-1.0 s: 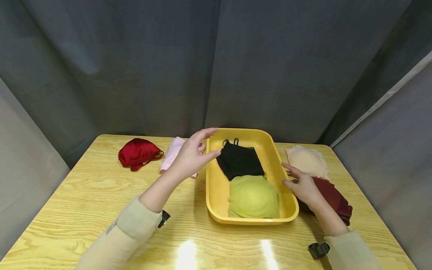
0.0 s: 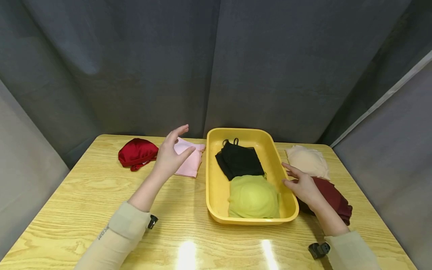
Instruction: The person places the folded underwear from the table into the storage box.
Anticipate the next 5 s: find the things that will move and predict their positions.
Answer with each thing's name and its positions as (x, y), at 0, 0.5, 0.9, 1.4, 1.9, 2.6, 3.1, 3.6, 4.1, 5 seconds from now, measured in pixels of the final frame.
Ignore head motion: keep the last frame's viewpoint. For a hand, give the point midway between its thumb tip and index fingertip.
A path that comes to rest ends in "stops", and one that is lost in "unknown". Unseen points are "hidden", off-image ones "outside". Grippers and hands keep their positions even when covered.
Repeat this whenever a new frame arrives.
left hand: (199, 137) (190, 138) (188, 138) (186, 139) (186, 142) (185, 145) (188, 149) stops

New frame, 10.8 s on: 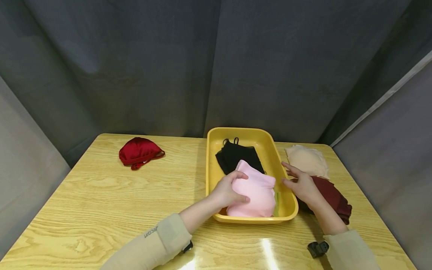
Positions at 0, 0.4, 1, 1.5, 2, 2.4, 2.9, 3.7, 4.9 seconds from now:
left hand: (254, 187) (253, 188) (252, 190) (250, 189) (249, 189) (246, 186) (242, 183) (226, 172) (175, 144)

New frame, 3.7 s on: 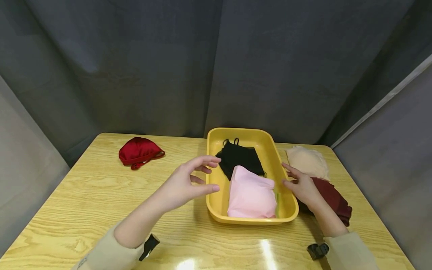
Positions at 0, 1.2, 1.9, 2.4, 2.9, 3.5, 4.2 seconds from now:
left hand: (226, 173) (175, 144) (157, 138) (148, 134) (144, 132) (143, 136) (142, 140)

